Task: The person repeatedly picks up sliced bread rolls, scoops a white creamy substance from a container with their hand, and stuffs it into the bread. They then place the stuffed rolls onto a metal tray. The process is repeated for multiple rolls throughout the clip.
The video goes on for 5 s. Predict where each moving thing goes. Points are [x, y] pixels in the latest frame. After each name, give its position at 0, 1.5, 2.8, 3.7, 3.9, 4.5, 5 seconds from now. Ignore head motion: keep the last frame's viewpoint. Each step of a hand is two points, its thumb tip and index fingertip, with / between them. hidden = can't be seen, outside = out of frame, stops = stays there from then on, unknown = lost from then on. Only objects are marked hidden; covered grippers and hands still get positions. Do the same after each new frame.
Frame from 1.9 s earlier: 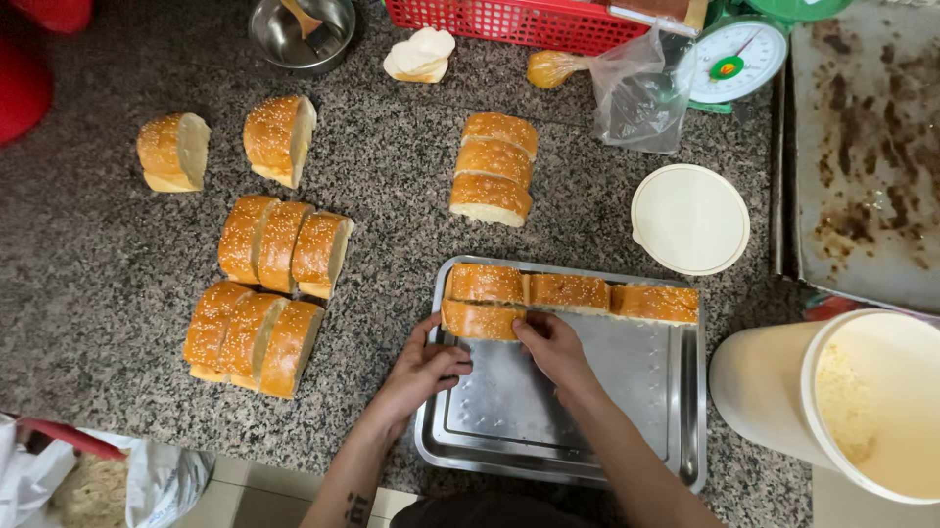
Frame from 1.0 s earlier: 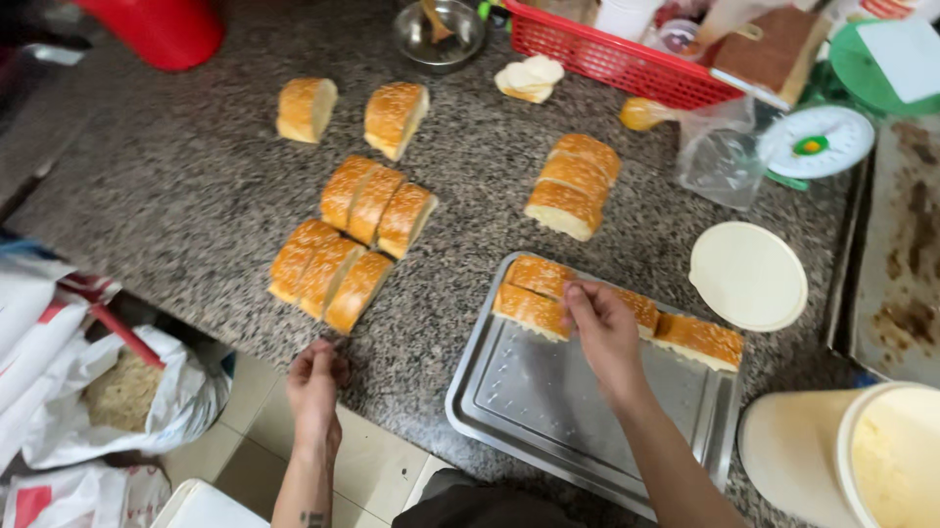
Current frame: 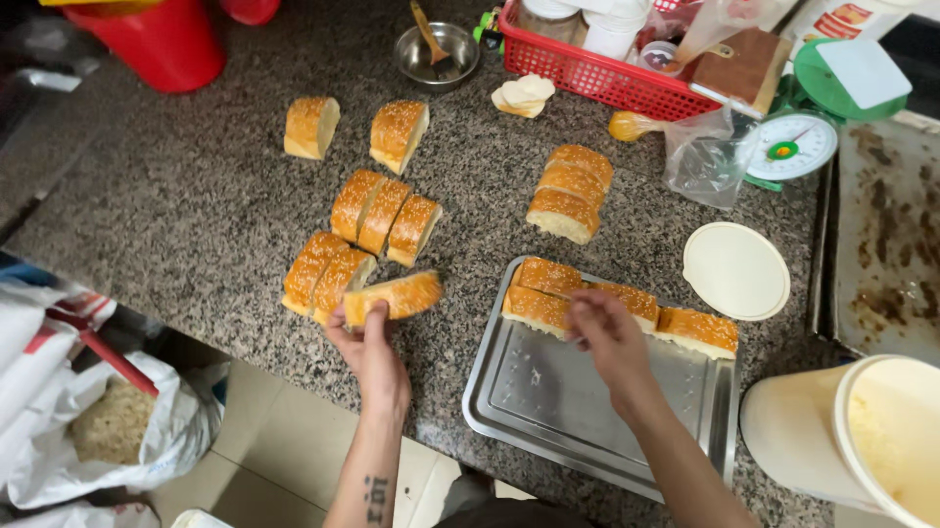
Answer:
sesame bread slice: [392, 298] outside outside outside outside outside outside
left hand: [377, 305]/[347, 300] outside outside outside outside outside outside
right hand: [578, 303]/[571, 293] outside [877, 527]/[828, 454] [858, 521]/[828, 474] [910, 516]/[890, 492] outside outside

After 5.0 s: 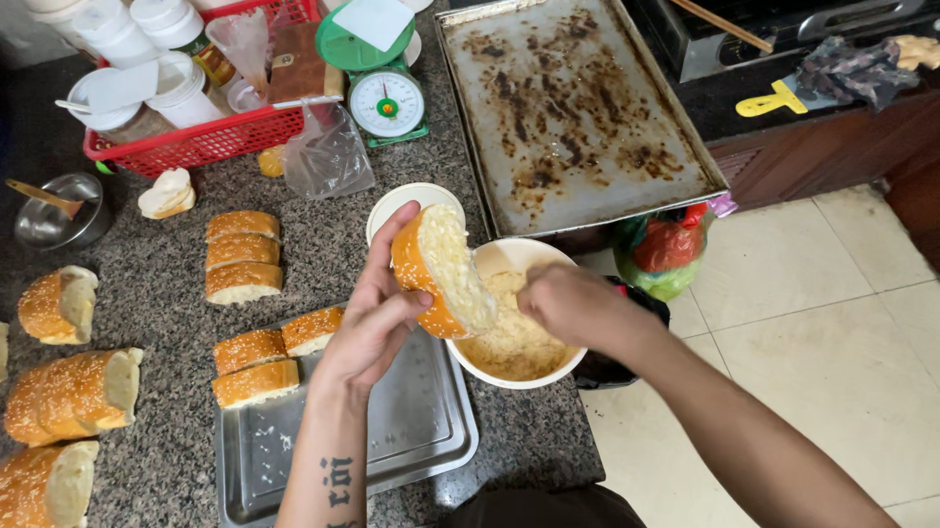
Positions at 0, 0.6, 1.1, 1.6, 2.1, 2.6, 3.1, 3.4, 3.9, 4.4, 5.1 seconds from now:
sesame bread slice: [441, 273] [529, 311] [532, 297] [487, 288] [484, 299] [486, 302] [486, 297] [477, 265] [543, 289] [522, 276] [532, 309]
left hand: [426, 309]/[415, 209] [521, 347]/[539, 280] [530, 341]/[538, 269] [458, 318]/[470, 225] [457, 329]/[469, 237] [461, 334]/[471, 238] [463, 330]/[459, 228] [468, 290]/[435, 222] [523, 354]/[482, 235] [524, 335]/[534, 241] [527, 346]/[538, 281]
right hand: [541, 311]/[537, 314] [615, 231]/[601, 232] [621, 241]/[605, 243] [534, 296]/[527, 270] [522, 291]/[516, 280] [501, 305]/[533, 231] [542, 258]/[557, 211] [503, 315]/[524, 260] [586, 262]/[555, 236] [592, 240]/[598, 224] [636, 238]/[628, 235]

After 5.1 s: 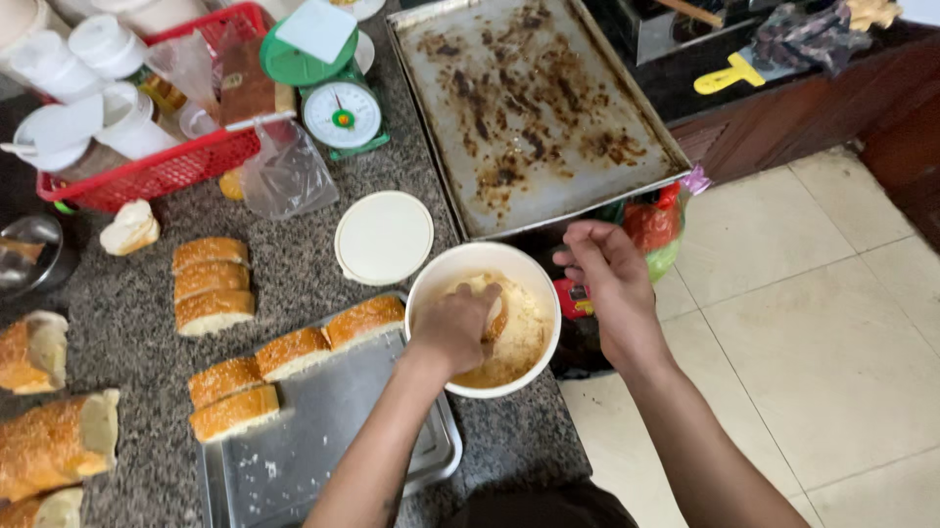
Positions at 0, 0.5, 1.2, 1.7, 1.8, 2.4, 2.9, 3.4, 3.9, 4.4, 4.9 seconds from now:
sesame bread slice: [491, 314] [482, 298] [445, 318] [382, 327] [358, 339] [285, 398] [303, 374] [297, 372] [308, 364] [301, 370] [301, 370]
left hand: [488, 353]/[495, 285] [482, 339]/[488, 262] [412, 347]/[431, 257] [356, 369]/[349, 268] [332, 385]/[316, 287] [260, 426]/[245, 411] [276, 421]/[267, 395] [265, 420]/[263, 391] [148, 455]/[147, 423] outside outside/[68, 527]
right hand: [580, 235]/[574, 232] [575, 237]/[567, 235] [480, 274]/[477, 259] [464, 318]/[456, 303] [441, 325]/[433, 303] [321, 389]/[333, 376] [339, 360]/[353, 355] [337, 355]/[351, 356] [337, 350]/[354, 348] [224, 340]/[234, 338] [140, 360]/[151, 361]

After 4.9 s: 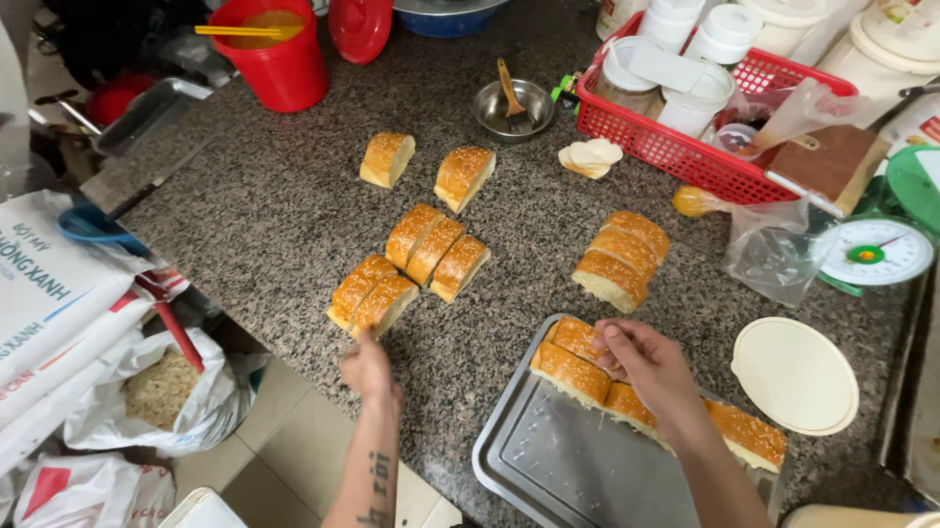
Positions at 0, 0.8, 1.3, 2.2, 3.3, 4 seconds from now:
sesame bread slice: [460, 267] [457, 256] [570, 318] outside outside outside
left hand: [370, 326]/[376, 332] [460, 246]/[432, 271] [537, 308]/[519, 277] outside outside outside
right hand: [612, 331]/[597, 328] [631, 341]/[613, 340] [625, 374]/[634, 328] outside outside outside

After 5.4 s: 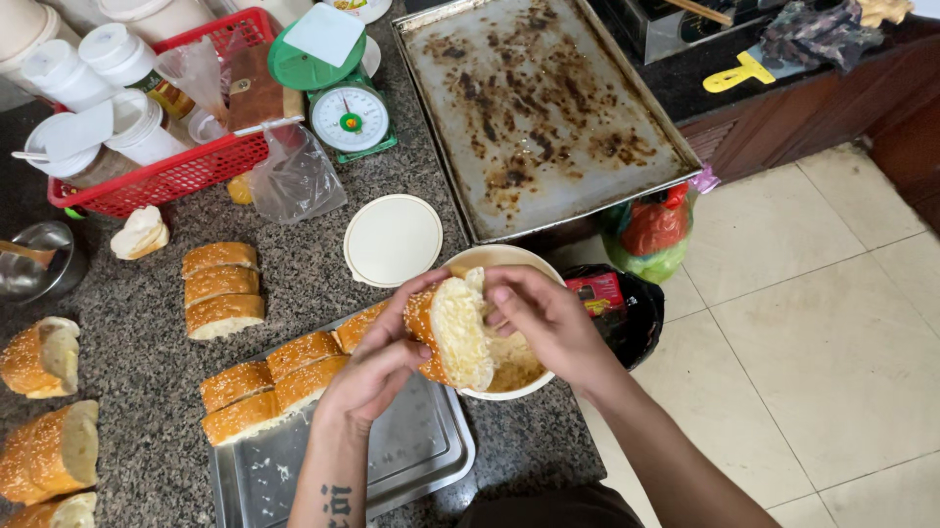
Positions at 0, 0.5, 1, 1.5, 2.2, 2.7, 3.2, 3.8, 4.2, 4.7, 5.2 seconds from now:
sesame bread slice: [449, 330] [447, 332] [415, 299] [418, 281] [506, 313] [496, 303] [515, 298] [510, 304] [451, 302] [460, 321] [437, 308]
left hand: [421, 362]/[442, 275] [421, 364]/[438, 278] [396, 346]/[376, 245] [410, 323]/[369, 235] [519, 383]/[474, 227] [493, 354]/[499, 278] [513, 348]/[518, 279] [503, 344]/[510, 271] [422, 337]/[436, 247] [434, 350]/[454, 268] [410, 335]/[424, 258]
right hand: [502, 302]/[490, 285] [488, 305]/[485, 296] [497, 354]/[496, 325] [453, 363]/[476, 271] [534, 308]/[512, 256] [593, 238]/[585, 220] [618, 242]/[604, 230] [610, 247]/[592, 240] [510, 286]/[503, 269] [519, 266]/[518, 261] [486, 338]/[478, 332]

